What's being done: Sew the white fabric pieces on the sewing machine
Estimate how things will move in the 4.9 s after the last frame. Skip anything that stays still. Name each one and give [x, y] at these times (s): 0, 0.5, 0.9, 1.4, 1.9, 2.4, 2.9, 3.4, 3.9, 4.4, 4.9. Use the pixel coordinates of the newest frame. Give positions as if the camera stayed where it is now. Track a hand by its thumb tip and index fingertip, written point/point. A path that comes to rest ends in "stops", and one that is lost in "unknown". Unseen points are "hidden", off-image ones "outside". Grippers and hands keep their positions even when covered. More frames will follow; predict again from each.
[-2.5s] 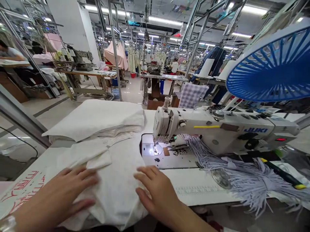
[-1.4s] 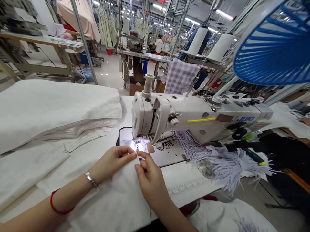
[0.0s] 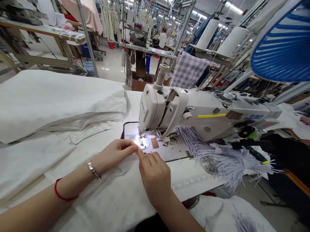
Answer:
white fabric piece: [97, 188] [105, 186] [106, 185] [107, 183] [107, 179] [109, 173] [105, 179] [104, 177] [101, 174] stops
left hand: [142, 147]/[140, 155] [143, 149]/[139, 152] [140, 147]/[140, 150] [137, 166]/[144, 154] [139, 165]/[144, 153] [139, 157]/[144, 147] [138, 161]/[143, 146] [138, 163]/[142, 147] [136, 160]/[142, 146] [135, 161]/[143, 148] [136, 162]/[144, 149]
right hand: [144, 157]/[138, 150] [146, 159]/[143, 157] [147, 161]/[142, 155] [145, 173]/[141, 154] [145, 176]/[142, 155] [145, 165]/[142, 148] [142, 150]/[146, 145] [146, 144]/[147, 146] [145, 143]/[144, 144] [138, 150]/[145, 157] [143, 151]/[145, 158]

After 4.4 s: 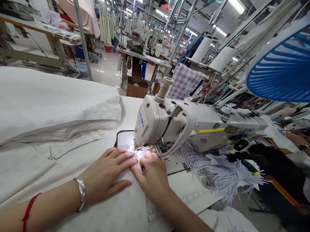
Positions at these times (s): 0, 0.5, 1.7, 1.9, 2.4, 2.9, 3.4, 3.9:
white fabric piece: [90, 193] [87, 195] [78, 192] [77, 190] [76, 186] [69, 186] [61, 186] [61, 180]
left hand: [130, 178]/[139, 162] [130, 179]/[140, 163] [132, 185]/[140, 167] [134, 185]/[140, 167] [132, 184]/[141, 165] [130, 191]/[140, 169] [127, 191]/[139, 174] [129, 184]/[139, 167]
right hand: [133, 164]/[141, 172] [139, 165]/[140, 173] [140, 169]/[140, 177] [140, 171]/[141, 179] [139, 173]/[139, 178] stops

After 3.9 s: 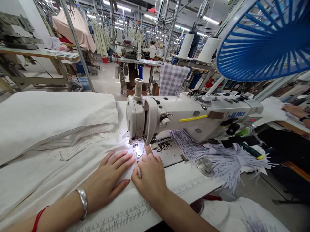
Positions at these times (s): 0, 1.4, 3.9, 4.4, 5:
white fabric piece: [70, 175] [71, 162] hidden hidden hidden
white fabric piece: [57, 116] [57, 116] [3, 128] [14, 192] outside
left hand: [128, 177]/[136, 161] [123, 153]/[132, 150] [58, 125]/[55, 134] [70, 200]/[70, 210] outside/[54, 220]
right hand: [138, 168]/[138, 173] [138, 155]/[138, 160] [89, 202]/[83, 209] [95, 180]/[92, 157] outside/[89, 220]

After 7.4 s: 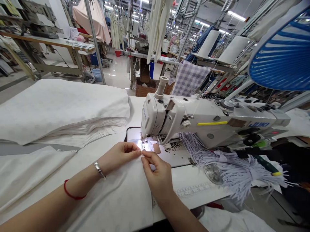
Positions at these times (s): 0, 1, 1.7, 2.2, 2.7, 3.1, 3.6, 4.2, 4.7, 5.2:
white fabric piece: [92, 193] [100, 189] [104, 186] [105, 180] [103, 185] [104, 180] [103, 176] [104, 177] [99, 178] [98, 174]
left hand: [145, 152]/[140, 157] [145, 151]/[143, 154] [141, 171]/[145, 160] [142, 163]/[145, 152] [139, 166]/[145, 152] [139, 165]/[144, 152] [138, 162]/[144, 151] [138, 164]/[145, 155] [138, 166]/[144, 156] [138, 170]/[146, 157]
right hand: [145, 158]/[141, 153] [150, 163]/[145, 157] [146, 180]/[144, 161] [146, 169]/[144, 154] [145, 154]/[147, 153] [148, 150]/[149, 152] [147, 148]/[147, 151] [144, 154]/[149, 163] [145, 156]/[147, 164] [146, 159]/[147, 166]

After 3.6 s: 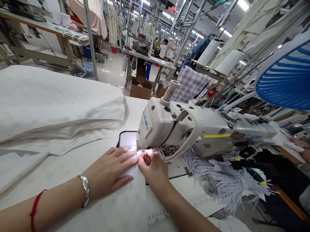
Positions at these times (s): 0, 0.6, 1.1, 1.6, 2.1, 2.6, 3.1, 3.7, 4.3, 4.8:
white fabric piece: [87, 195] [88, 196] [81, 198] [80, 192] [78, 189] [77, 187] [74, 182] [74, 172] [70, 165] [68, 159]
left hand: [132, 175]/[139, 161] [132, 177]/[140, 167] [131, 180]/[139, 167] [131, 184]/[141, 169] [132, 188]/[139, 169] [131, 199]/[140, 168] [129, 197]/[139, 173] [126, 180]/[138, 170] [127, 167]/[136, 169] [123, 155]/[135, 158]
right hand: [142, 157]/[142, 160] [138, 165]/[144, 176] [140, 167]/[142, 177] [141, 170]/[141, 179] [141, 171]/[143, 181] [140, 174]/[143, 183] [141, 175]/[142, 183] [141, 167]/[141, 175] [141, 162]/[141, 168] [141, 160]/[142, 166]

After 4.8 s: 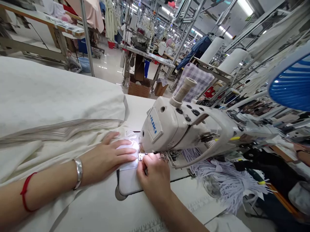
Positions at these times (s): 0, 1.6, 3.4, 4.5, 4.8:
white fabric piece: [56, 94] [56, 94] outside [66, 229] [65, 230]

